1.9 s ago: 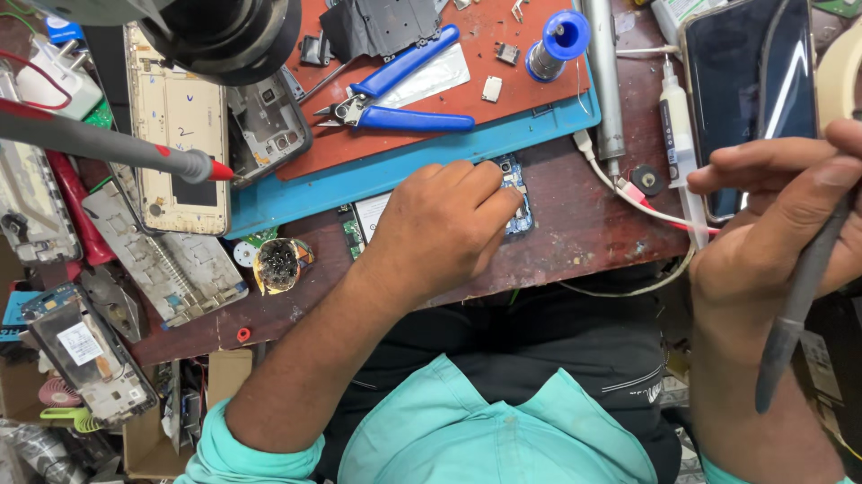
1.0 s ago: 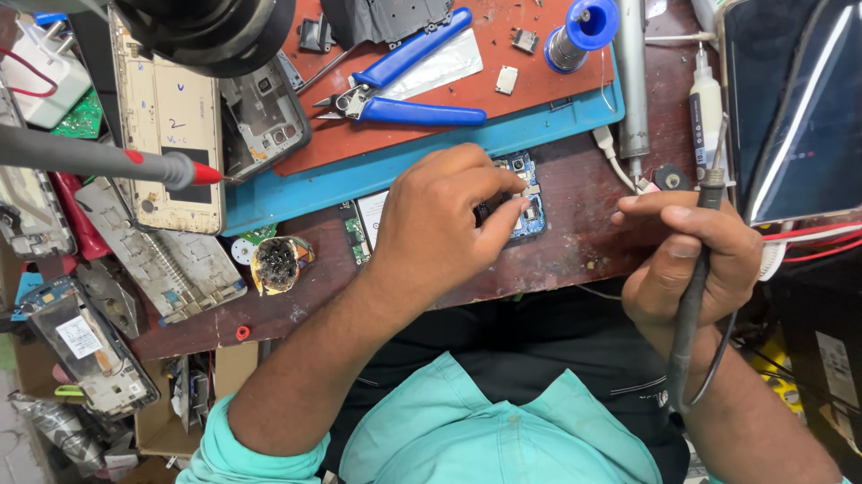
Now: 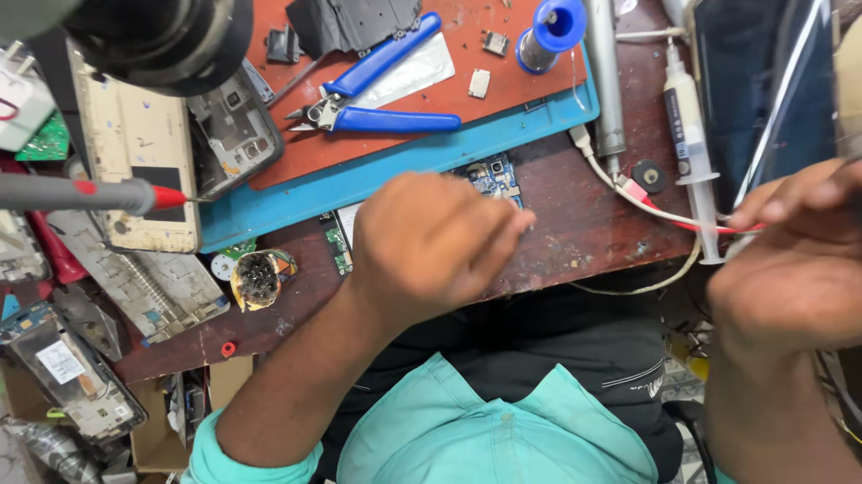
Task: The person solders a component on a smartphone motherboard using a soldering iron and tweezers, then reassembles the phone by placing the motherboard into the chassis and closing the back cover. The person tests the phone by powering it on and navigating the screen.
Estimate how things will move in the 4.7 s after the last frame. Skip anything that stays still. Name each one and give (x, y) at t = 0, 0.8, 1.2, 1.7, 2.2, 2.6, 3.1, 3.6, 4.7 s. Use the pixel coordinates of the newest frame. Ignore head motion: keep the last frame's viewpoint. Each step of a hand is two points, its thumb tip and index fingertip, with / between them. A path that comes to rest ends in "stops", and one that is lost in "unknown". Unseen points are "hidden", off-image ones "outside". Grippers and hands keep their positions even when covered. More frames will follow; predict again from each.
black-handled soldering iron: (608, 300) (479, 344) (443, 322) (408, 327) (403, 308) (394, 288) (401, 263) (395, 248) (414, 246)
flux syringe: (688, 141) (688, 141) (688, 141) (609, 209) (560, 221) (683, 355) (637, 220) (608, 225) (594, 228)
left hand: (521, 220)/(503, 215) (467, 317)/(475, 309) (430, 282)/(401, 277) (403, 289)/(378, 284) (387, 275)/(355, 254) (381, 265)/(349, 246) (381, 245)/(342, 221) (377, 227)/(341, 203) (390, 221)/(361, 202)
right hand: (830, 171)/(847, 155) (476, 421)/(475, 381) (620, 265)/(678, 260) (646, 255)/(617, 237) (558, 310)/(525, 269) (710, 458)/(680, 396) (793, 278)/(637, 273) (739, 248)/(627, 251) (713, 253)/(623, 253)

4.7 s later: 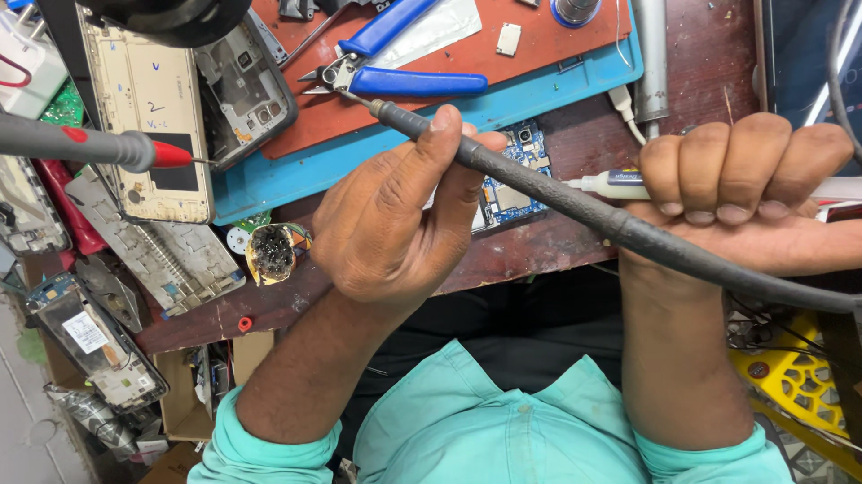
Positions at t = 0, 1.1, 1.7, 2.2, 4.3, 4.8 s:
black-handled soldering iron: (519, 176) (517, 178) (522, 177) (525, 189) outside outside
flux syringe: (700, 187) (690, 187) (693, 187) (740, 230) (721, 99) (721, 99)
left hand: (481, 145)/(453, 105) (483, 146)/(451, 104) (486, 150)/(450, 107) (476, 155)/(441, 120) unknown
right hand: outside/(769, 209) outside/(768, 207) (861, 184)/(773, 210) (849, 241)/(827, 235) outside outside

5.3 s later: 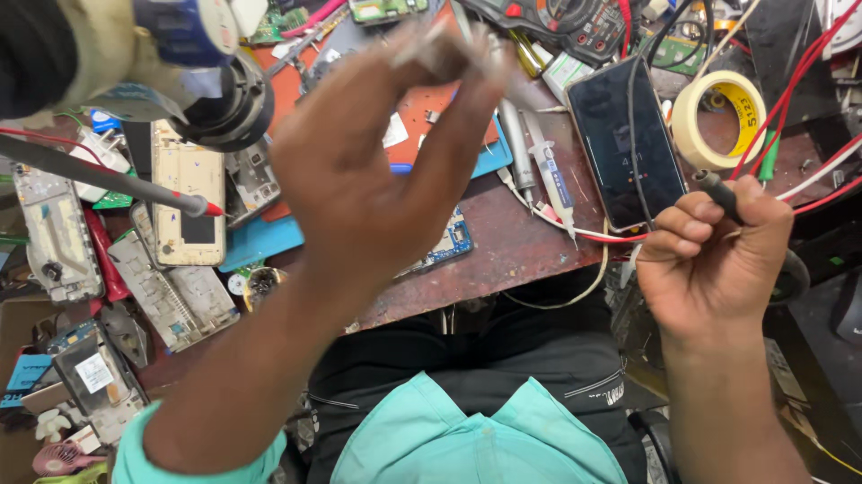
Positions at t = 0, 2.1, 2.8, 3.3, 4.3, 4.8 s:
black-handled soldering iron: (727, 199) outside (594, 301) (598, 263) (579, 215) (560, 243)
curved metal tweezers: (465, 54) hidden hidden (377, 268) (371, 214) (356, 232)
left hand: (464, 111)/(441, 98) outside (391, 281)/(399, 248) (400, 282)/(412, 246) (384, 219)/(391, 192) (401, 227)/(393, 216)
right hand: (753, 180)/(732, 214) outside (547, 262)/(558, 245) (567, 229)/(566, 207) (534, 178)/(541, 168) (527, 208)/(537, 201)

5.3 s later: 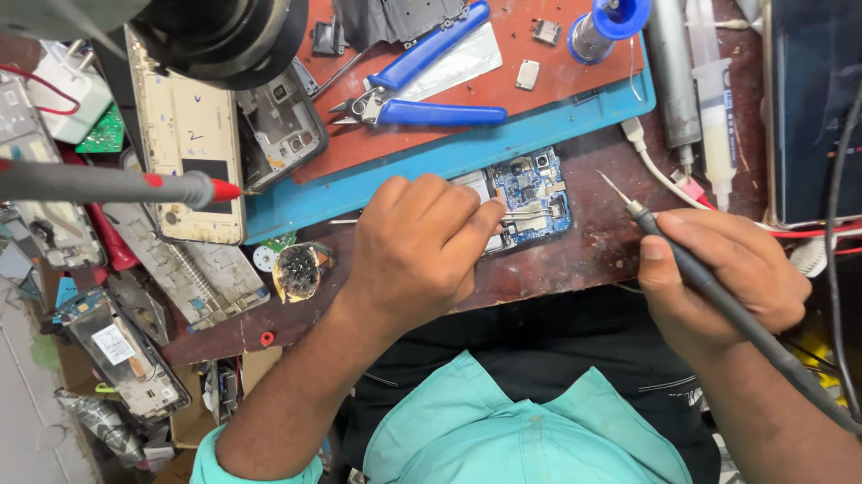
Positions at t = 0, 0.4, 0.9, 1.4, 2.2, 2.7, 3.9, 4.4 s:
black-handled soldering iron: (700, 278) (690, 268) (680, 269) (674, 272) (674, 278) (663, 287) stops
curved metal tweezers: (438, 218) (444, 208) (444, 209) (448, 215) (444, 222) (440, 232) (441, 235) (432, 233)
left hand: (481, 228)/(495, 203) (489, 221)/(499, 188) (491, 215)/(497, 187) (487, 214)/(496, 193) (488, 216)/(496, 202) (495, 210)/(496, 203) (488, 208)/(494, 207) (482, 206)/(491, 208)
right hand: (652, 233)/(674, 216) (641, 230)/(663, 217) (637, 237)/(657, 221) (634, 243)/(655, 228) (630, 245)/(651, 231) (604, 246)/(619, 235) (611, 248)/(627, 231) (614, 251)/(628, 233)

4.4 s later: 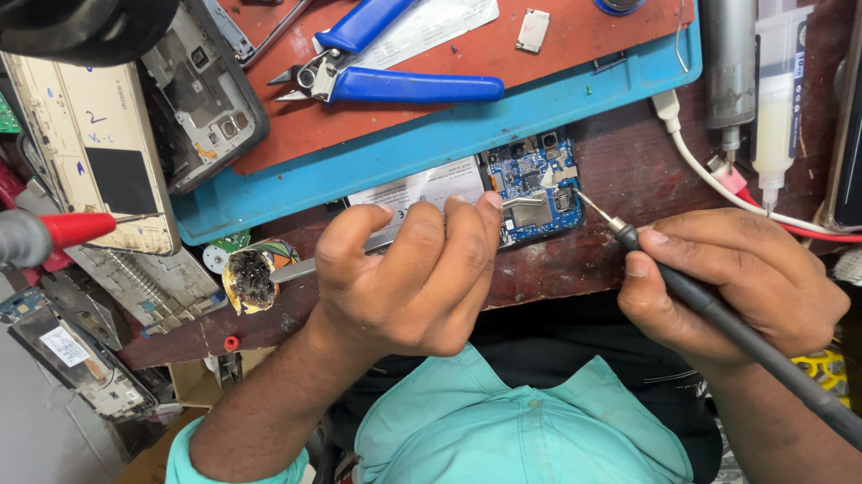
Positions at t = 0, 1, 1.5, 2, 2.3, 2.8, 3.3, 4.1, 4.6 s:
curved metal tweezers: (408, 235) (413, 230) (408, 229) (409, 229) (409, 227) (412, 229) (417, 222) (417, 210) (415, 207)
left hand: (471, 200)/(483, 202) (482, 194)/(488, 200) (474, 194)/(484, 200) (474, 196)/(487, 196) (474, 195)/(485, 197) (477, 196)/(489, 198) (482, 197)/(490, 193) (490, 187)/(500, 187) (482, 192)/(493, 184)

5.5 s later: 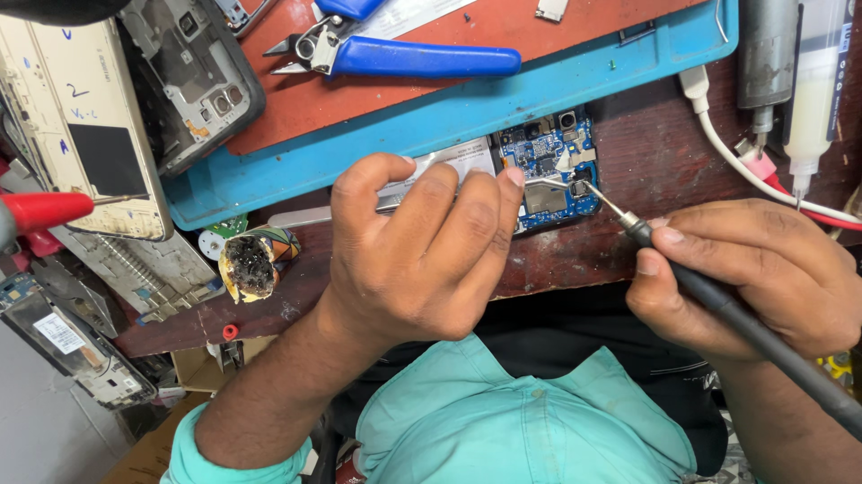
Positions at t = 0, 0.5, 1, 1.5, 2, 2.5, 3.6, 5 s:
curved metal tweezers: (415, 200) (421, 197) (418, 197) (419, 196) (420, 195) (425, 191) (430, 211) (421, 202)
left hand: (491, 174)/(501, 177) (490, 178)/(500, 177) (490, 177)/(495, 176) (491, 175)/(499, 176) (493, 174)/(498, 182) (494, 200)/(499, 161) (510, 196)/(522, 166) (513, 199)/(516, 167)
right hand: (646, 246)/(668, 230) (643, 246)/(663, 229) (631, 242)/(656, 224) (643, 241)/(668, 222) (642, 244)/(667, 228) (655, 243)/(682, 229) (628, 240)/(655, 235) (634, 237)/(659, 228)

